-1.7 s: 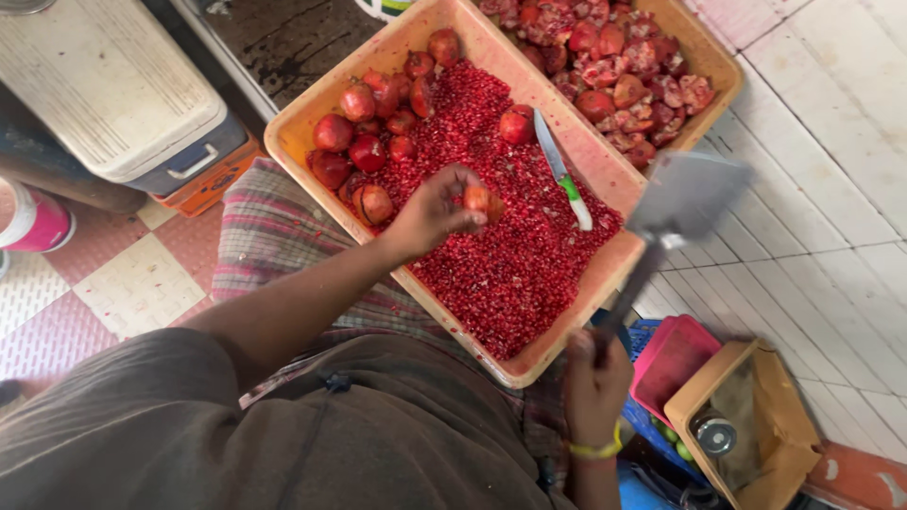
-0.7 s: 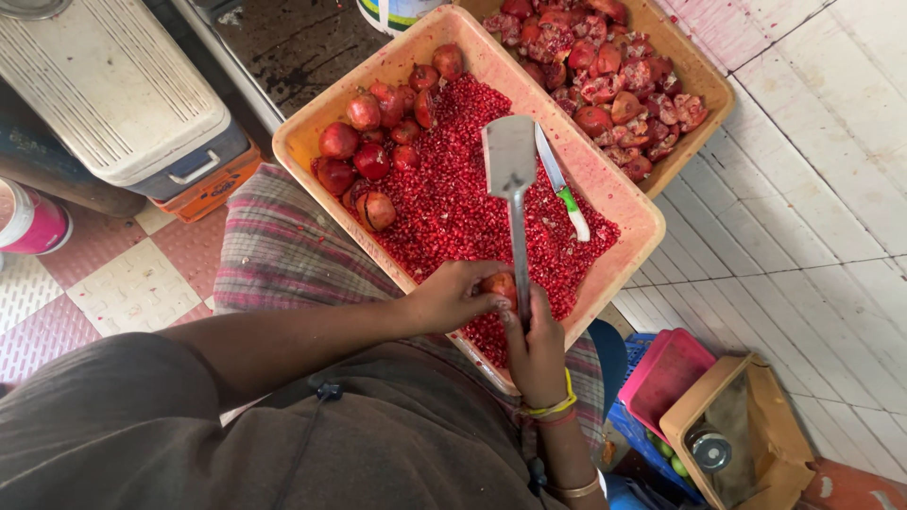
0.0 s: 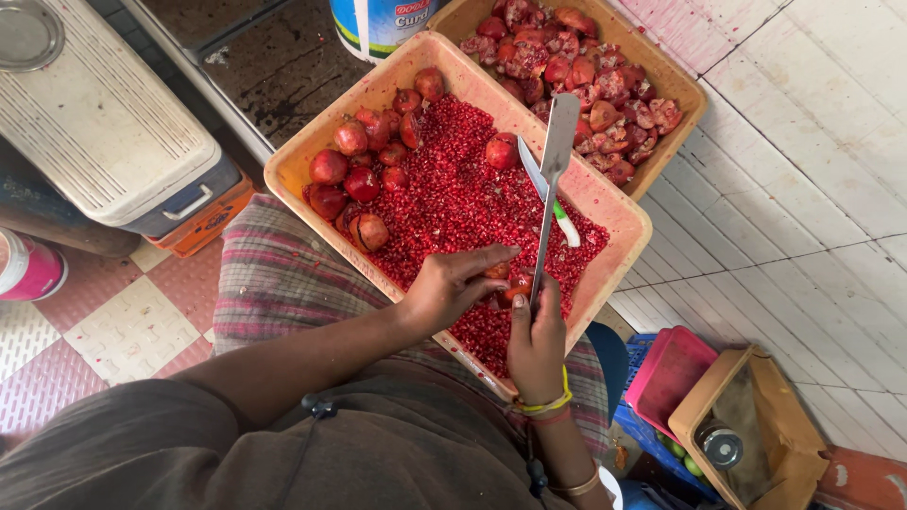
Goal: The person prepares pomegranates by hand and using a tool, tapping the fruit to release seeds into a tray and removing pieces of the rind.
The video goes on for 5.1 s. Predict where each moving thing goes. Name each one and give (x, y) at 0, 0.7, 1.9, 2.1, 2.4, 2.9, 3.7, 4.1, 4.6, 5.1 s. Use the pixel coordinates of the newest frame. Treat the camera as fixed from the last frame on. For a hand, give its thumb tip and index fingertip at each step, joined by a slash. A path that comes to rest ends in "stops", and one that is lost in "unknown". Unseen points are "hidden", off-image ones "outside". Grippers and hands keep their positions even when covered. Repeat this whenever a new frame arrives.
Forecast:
metal spatula: (550, 198) (720, 466) (490, 274) (679, 457) (716, 437) (491, 272) (640, 355) (741, 411) (519, 273) (610, 260)
orange-red pomegranate half: (507, 280) (461, 209) (444, 218) (454, 224) (451, 223) (452, 226) (453, 231) (461, 228) (448, 228) hidden
left hand: (501, 287)/(513, 248) (429, 180)/(473, 181) (436, 195)/(455, 202) (437, 195)/(458, 201) (435, 191)/(453, 205) (429, 197)/(465, 207) (428, 200)/(455, 215) (440, 204)/(455, 213) (427, 202)/(448, 222) (480, 125)/(509, 146)
right hand: (516, 296)/(525, 270) (611, 382)/(586, 382) (527, 383)/(530, 378) (570, 406)/(554, 398) (596, 408)/(562, 402) (532, 376)/(531, 367) (592, 410)/(572, 405) (552, 388)/(548, 384) (542, 382)/(538, 378) (556, 350)/(546, 366)

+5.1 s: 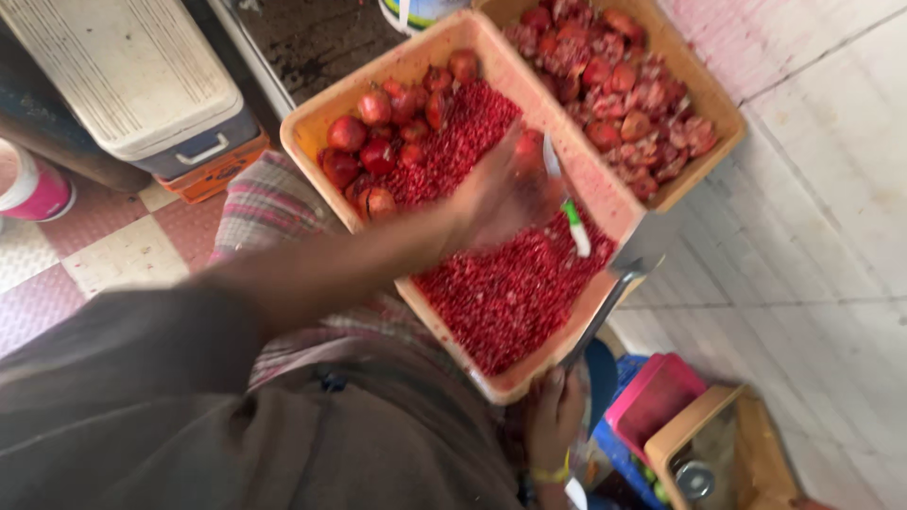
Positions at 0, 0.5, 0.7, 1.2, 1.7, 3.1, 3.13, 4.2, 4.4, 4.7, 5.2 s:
metal spatula: (624, 286) (611, 266) (650, 281) (593, 215) (641, 222) (553, 199) (555, 199) (645, 308) (563, 235) (518, 232) (587, 233)
red scored pomegranate: (527, 147) (545, 150) (548, 148) (523, 273) (507, 286) (490, 265) (488, 264) (480, 236) (503, 311) (487, 318) (501, 310)
red pomegranate half: hidden hidden hidden hidden (540, 316) (513, 301) (515, 303) (499, 297) stops
left hand: (512, 130)/(538, 155) (548, 168)/(546, 131) (547, 167)/(551, 134) (498, 288)/(556, 241) (485, 314)/(529, 257) (485, 231)/(503, 253) (484, 230)/(503, 251) (466, 203)/(492, 236) (505, 267)/(527, 294) (481, 335)/(520, 280) (498, 329)/(508, 302)
right hand: (556, 369)/(543, 383) (558, 339)/(554, 341) (567, 344)/(558, 347) (512, 314)/(540, 287) (559, 325)/(542, 295) (492, 316)/(516, 294) (492, 316)/(513, 298) (533, 375)/(540, 368) (493, 334)/(522, 301) (480, 344)/(494, 306) (492, 336)/(513, 308)

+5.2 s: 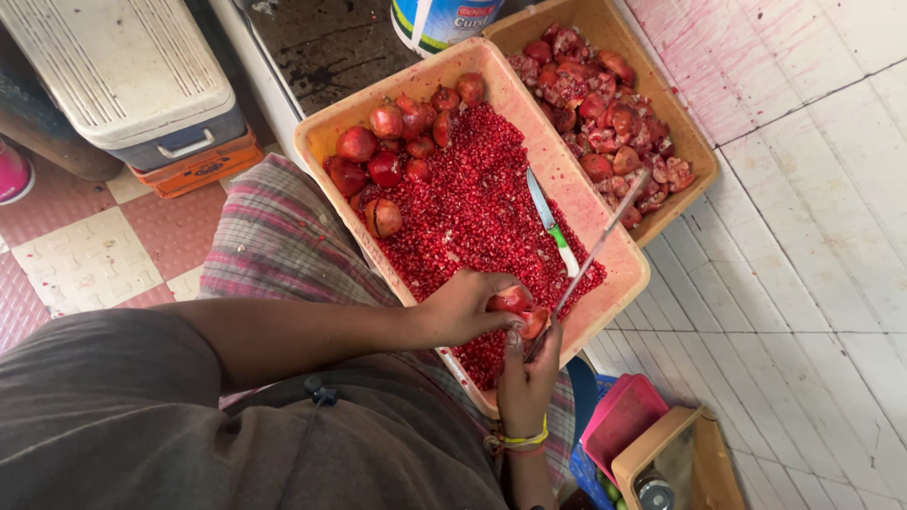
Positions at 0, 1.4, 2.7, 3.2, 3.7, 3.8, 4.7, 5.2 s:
metal spatula: (602, 241) (574, 232) (534, 278) (666, 485) (521, 287) (521, 288) (516, 291) (718, 437)
red scored pomegranate: (519, 309) (515, 301) (474, 224) (480, 238) (474, 234) (481, 241) (465, 244) (480, 237)
left hand: (515, 327)/(525, 302) (519, 311)/(514, 291) (455, 195)/(488, 204) (465, 205)/(490, 213) (462, 208)/(494, 217) (461, 207)/(496, 216) (467, 207)/(489, 219) (463, 205)/(485, 213)
right hand: (510, 333)/(528, 308) (525, 315)/(530, 306) (533, 388)/(534, 381) (595, 442)/(572, 428) (537, 407)/(535, 401) (556, 415)/(551, 416) (532, 406)/(535, 396) (568, 423)/(553, 418)

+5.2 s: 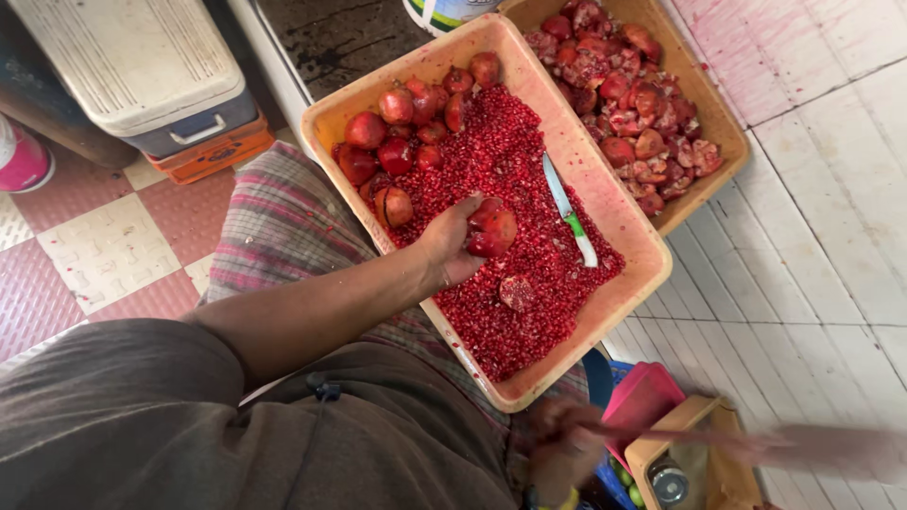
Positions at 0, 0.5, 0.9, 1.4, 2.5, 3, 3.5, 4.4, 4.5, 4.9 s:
metal spatula: (737, 443) (556, 290) (628, 316) (519, 285) (511, 300) (667, 351) (642, 366) (688, 351) (664, 334) (663, 301)
red scored pomegranate: (490, 228) (496, 230) (493, 232) (485, 248) (494, 227) hidden hidden hidden hidden hidden
red pomegranate half: (517, 292) (517, 292) (517, 292) (517, 292) (517, 292) (517, 292) (534, 268) (502, 266) (505, 266) (506, 251)
left hand: (473, 194)/(496, 202) (477, 196)/(495, 205) (469, 194)/(498, 205) (471, 191)/(500, 217) (504, 200)/(514, 222) (577, 281)/(589, 257) (536, 284)/(539, 268) (501, 278)/(501, 269) (502, 279)/(504, 271) (505, 264)/(506, 264)
right hand: (578, 422)/(563, 417) (543, 404)/(543, 396) (551, 409)/(541, 411) (546, 398)/(541, 391) (527, 402)/(525, 414) (590, 409)/(565, 414) (596, 401)/(570, 404) (620, 407)/(616, 416) (615, 393)/(618, 407) (609, 381)/(623, 399)

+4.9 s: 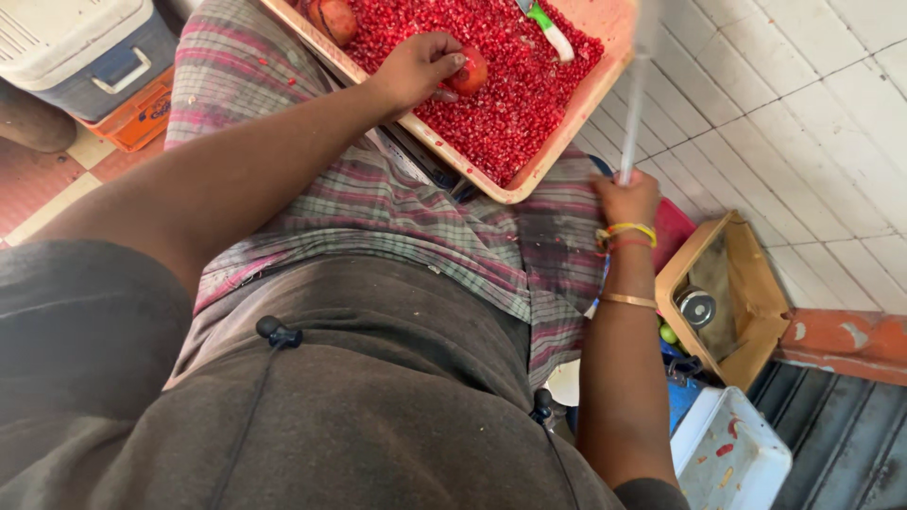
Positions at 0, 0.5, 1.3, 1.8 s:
metal spatula: (639, 71) (663, 201) (710, 179) outside
red pomegranate half: (466, 71) (469, 71) (478, 95) (497, 119)
left hand: (462, 57)/(465, 62) (469, 57)/(472, 61) (458, 64)/(470, 65) (471, 92)/(479, 83)
right hand: (598, 180)/(616, 193) (624, 254)/(614, 271) (634, 273)/(623, 275) (481, 120)/(482, 109)

